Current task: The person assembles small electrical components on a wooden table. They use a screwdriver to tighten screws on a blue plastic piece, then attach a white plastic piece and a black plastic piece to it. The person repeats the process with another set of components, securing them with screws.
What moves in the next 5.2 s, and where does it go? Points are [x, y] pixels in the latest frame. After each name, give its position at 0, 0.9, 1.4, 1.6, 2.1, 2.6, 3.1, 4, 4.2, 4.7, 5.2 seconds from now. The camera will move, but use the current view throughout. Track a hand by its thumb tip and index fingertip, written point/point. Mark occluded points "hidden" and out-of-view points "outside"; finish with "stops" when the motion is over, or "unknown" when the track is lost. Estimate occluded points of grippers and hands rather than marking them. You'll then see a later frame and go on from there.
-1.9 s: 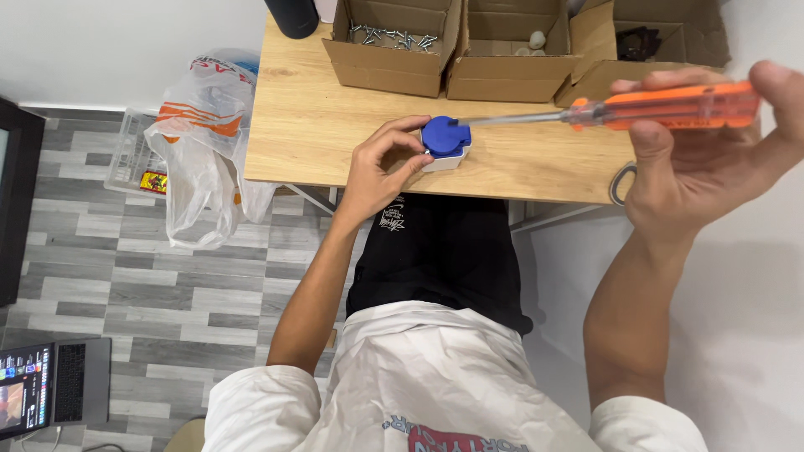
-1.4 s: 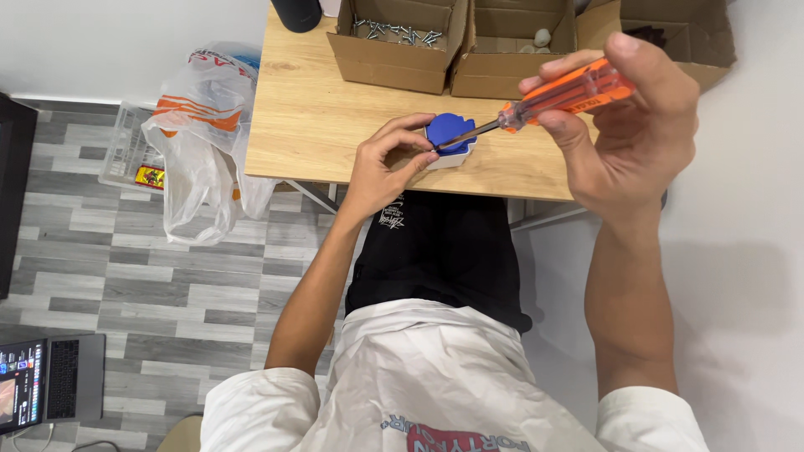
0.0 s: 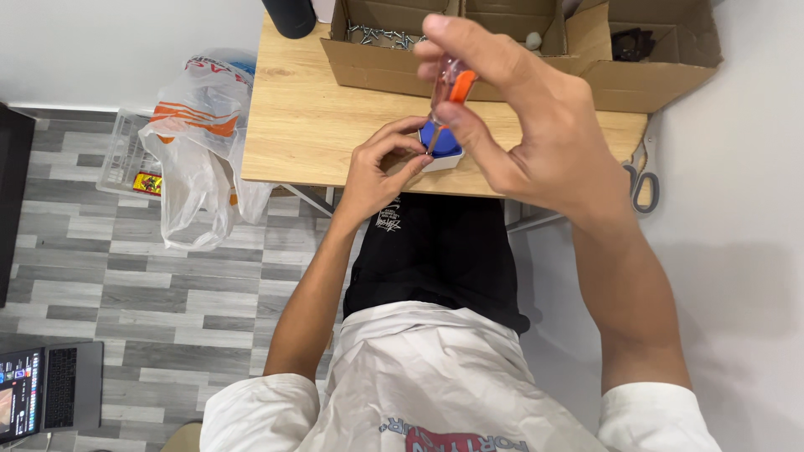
orange-handled screwdriver: [443, 108] [437, 102] [435, 100] [438, 95] [432, 95] [432, 92] [436, 91] [444, 91] stops
left hand: [429, 157]/[426, 153] [432, 162]/[426, 154] [433, 163]/[425, 154] [431, 162]/[425, 154] [430, 162]/[424, 154] [431, 161]/[423, 155] [432, 162]/[423, 155] [434, 162]/[429, 127] [434, 162]/[432, 131] stops
right hand: [431, 104]/[435, 36] [428, 90]/[439, 24] [418, 84]/[422, 19] [418, 75]/[426, 8] [418, 73]/[430, 10] [415, 79]/[426, 4] [415, 80]/[430, 6] [418, 71]/[447, 13] [437, 69]/[445, 2] [439, 68]/outside [445, 60]/outside

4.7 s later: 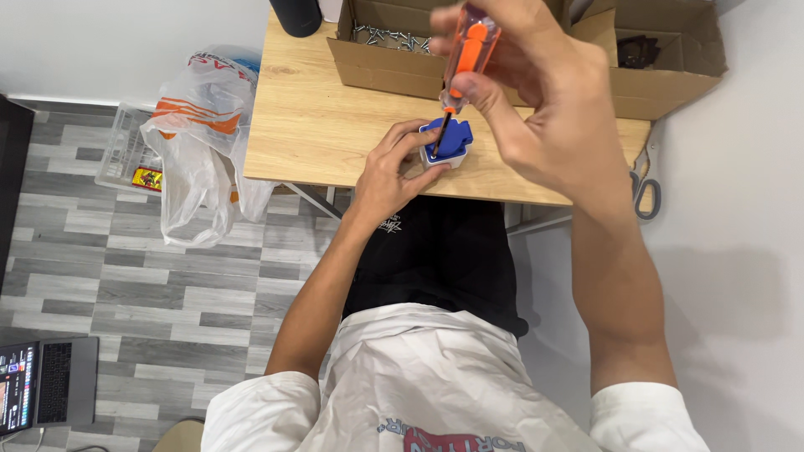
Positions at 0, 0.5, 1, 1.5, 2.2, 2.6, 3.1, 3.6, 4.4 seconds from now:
right hand: [451, 71]/[457, 2] [456, 64]/outside [446, 70]/[456, 4] [453, 68]/outside [440, 65]/[474, 11] [446, 73]/[462, 5] [458, 70]/outside [454, 69]/[461, 0] [432, 62]/[463, 12]

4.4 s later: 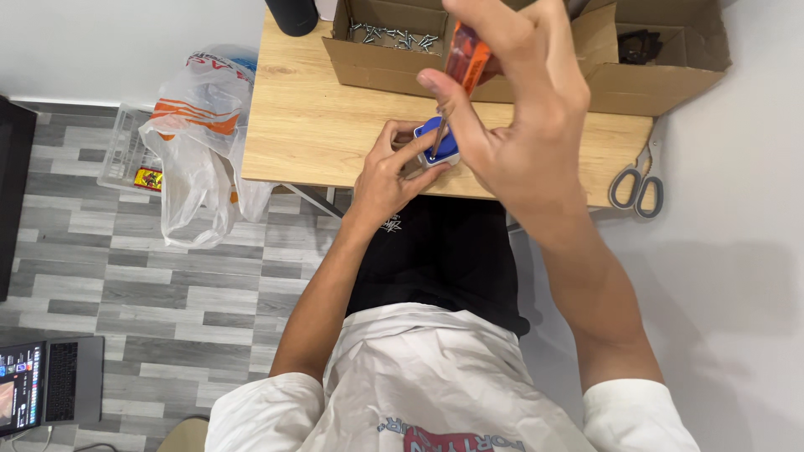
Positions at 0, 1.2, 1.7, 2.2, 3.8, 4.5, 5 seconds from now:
orange-handled screwdriver: [452, 95] [446, 106] [451, 106] [563, 61] [518, 131] stops
left hand: [446, 165]/[443, 131] [447, 165]/[441, 135] [445, 165]/[439, 138] [429, 155]/[441, 132] [399, 52]/[399, 51] [404, 5]/[409, 12] [453, 115]/[443, 109]
right hand: [425, 62]/[455, 10] [443, 73]/[472, 3] [430, 66]/[467, 20] [623, 78]/[673, 69] [506, 151]/[513, 145] [502, 152]/[508, 142] [501, 154]/[506, 143]

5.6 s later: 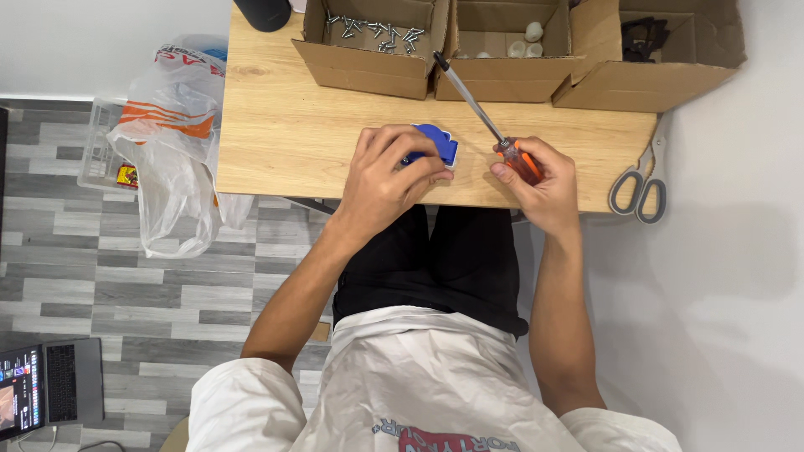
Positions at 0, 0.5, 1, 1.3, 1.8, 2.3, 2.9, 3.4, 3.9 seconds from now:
orange-handled screwdriver: [504, 144] [502, 146] [501, 146] [501, 146] [541, 146] [605, 188] [561, 173] [520, 156] [472, 117]
small silver screw: hidden hidden hidden hidden hidden [444, 171] [442, 168] [441, 169] [412, 172]
left hand: [452, 167]/[442, 169] [452, 167]/[441, 169] [451, 170]/[443, 167] [451, 171]/[443, 167] [448, 170]/[438, 164] [446, 175]/[434, 152] stops
right hand: [491, 165]/[498, 152] [490, 166]/[498, 153] [488, 166]/[496, 153] [488, 166]/[496, 152] [537, 180]/[559, 148] [671, 219]/[799, 195] [620, 193]/[741, 151] [585, 160]/[677, 93] [510, 99]/[537, 17]

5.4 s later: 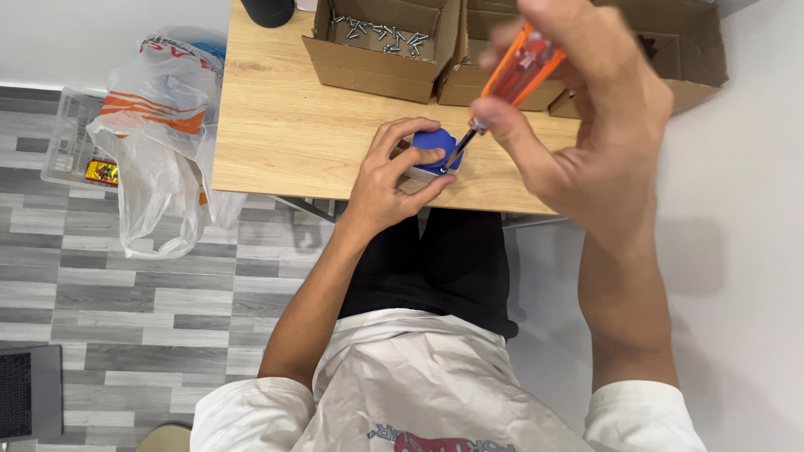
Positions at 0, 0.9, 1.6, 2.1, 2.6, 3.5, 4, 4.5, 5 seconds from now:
right hand: [469, 104]/[534, 16] [473, 107]/[551, 22] [490, 98]/[532, 14] [510, 85]/[554, 3] [495, 87]/[537, 13] [471, 96]/[536, 20] [475, 97]/[540, 20] [463, 96]/[538, 19] [456, 99]/[543, 28]

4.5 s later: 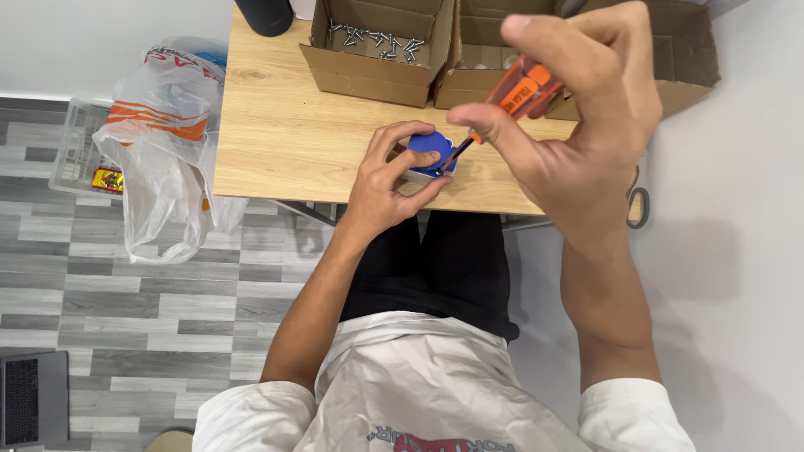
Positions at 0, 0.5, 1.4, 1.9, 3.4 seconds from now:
orange-handled screwdriver: [485, 126] [479, 129] [481, 135] [472, 154] [544, 129]
small silver screw: [440, 173] [437, 174] [438, 187] [432, 215] hidden
left hand: [451, 177]/[437, 160] [450, 177]/[435, 159] [451, 179]/[435, 162] [449, 183]/[433, 165] [401, 52]/[411, 37]
right hand: [455, 96]/[524, 20] [449, 99]/[529, 28] [471, 105]/[525, 29] [462, 121]/[500, 40] [520, 133]/[529, 149]

